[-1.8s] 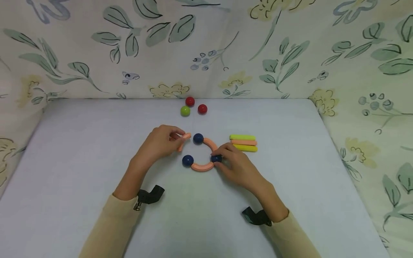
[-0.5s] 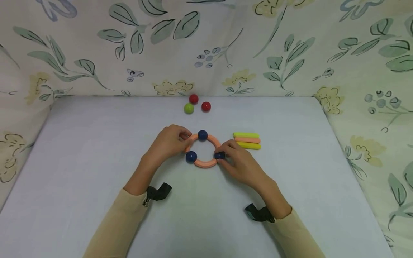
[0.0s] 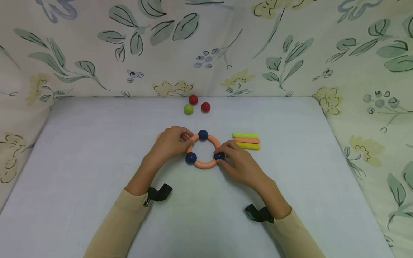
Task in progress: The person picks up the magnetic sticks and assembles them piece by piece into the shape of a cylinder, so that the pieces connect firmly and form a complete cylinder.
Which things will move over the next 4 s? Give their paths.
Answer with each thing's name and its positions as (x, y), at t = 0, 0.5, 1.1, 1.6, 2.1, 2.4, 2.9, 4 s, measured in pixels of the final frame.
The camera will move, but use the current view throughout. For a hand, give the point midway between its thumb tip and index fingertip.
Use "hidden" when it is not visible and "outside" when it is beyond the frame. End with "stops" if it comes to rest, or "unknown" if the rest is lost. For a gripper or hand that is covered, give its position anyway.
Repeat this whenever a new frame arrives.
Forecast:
left hand: (194, 139) (194, 139) (195, 140) (194, 141) (194, 144) (194, 150) (196, 157) (196, 158)
right hand: (216, 159) (216, 159) (217, 159) (217, 159) (218, 158) (218, 158) (219, 158) (243, 146)

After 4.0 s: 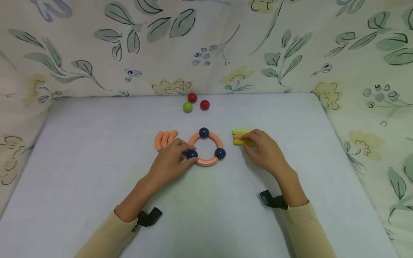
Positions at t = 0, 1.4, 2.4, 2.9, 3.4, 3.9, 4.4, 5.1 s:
straight yellow magnetic stick: (245, 143) (224, 140) (196, 142) (192, 145) stops
right hand: (242, 144) (221, 142) (195, 144) (191, 147) (189, 149) (189, 149) (191, 149) (225, 136)

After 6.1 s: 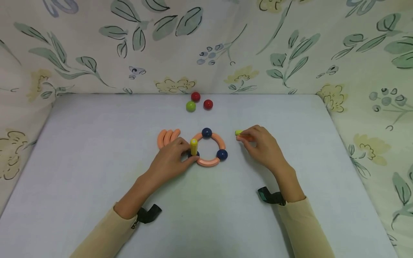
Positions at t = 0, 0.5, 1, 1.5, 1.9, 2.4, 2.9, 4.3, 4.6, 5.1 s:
straight peach magnetic stick: (245, 139) (245, 142) (245, 142) (245, 142) (245, 142) (239, 140) (228, 130) (210, 122) stops
right hand: (240, 139) (241, 142) (241, 143) (241, 143) (242, 143) (234, 139) (224, 129) (208, 121) stops

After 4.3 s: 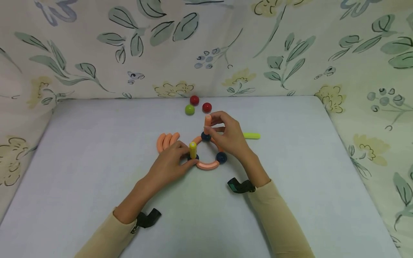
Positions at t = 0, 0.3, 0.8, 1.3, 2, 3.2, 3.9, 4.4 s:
straight lime magnetic stick: (248, 135) (248, 135) (248, 135) (248, 135) (248, 135) (245, 136) (228, 137) (224, 148)
right hand: (206, 124) (206, 125) (206, 126) (206, 129) (233, 133) (242, 137) (226, 137) (224, 149)

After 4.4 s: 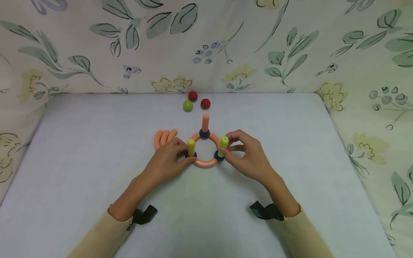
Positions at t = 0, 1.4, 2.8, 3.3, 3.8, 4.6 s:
left hand: (193, 158) (193, 159) (193, 160) (192, 160) (182, 154) (165, 134)
right hand: (223, 147) (222, 149) (219, 158) stops

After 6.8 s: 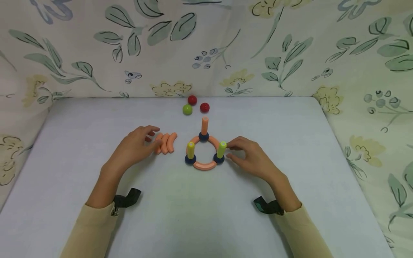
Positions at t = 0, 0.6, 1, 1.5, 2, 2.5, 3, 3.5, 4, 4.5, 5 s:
green magnetic ball: (187, 110) (187, 110) (187, 110) (187, 110) (187, 110) (187, 110) (184, 116) (181, 114) (191, 134) (190, 140) (190, 141)
left hand: (159, 137) (159, 137) (159, 137) (161, 133) (180, 116) (188, 111) (187, 116) (182, 115) (195, 138) (194, 142) (194, 144)
right hand: (226, 154) (219, 160) stops

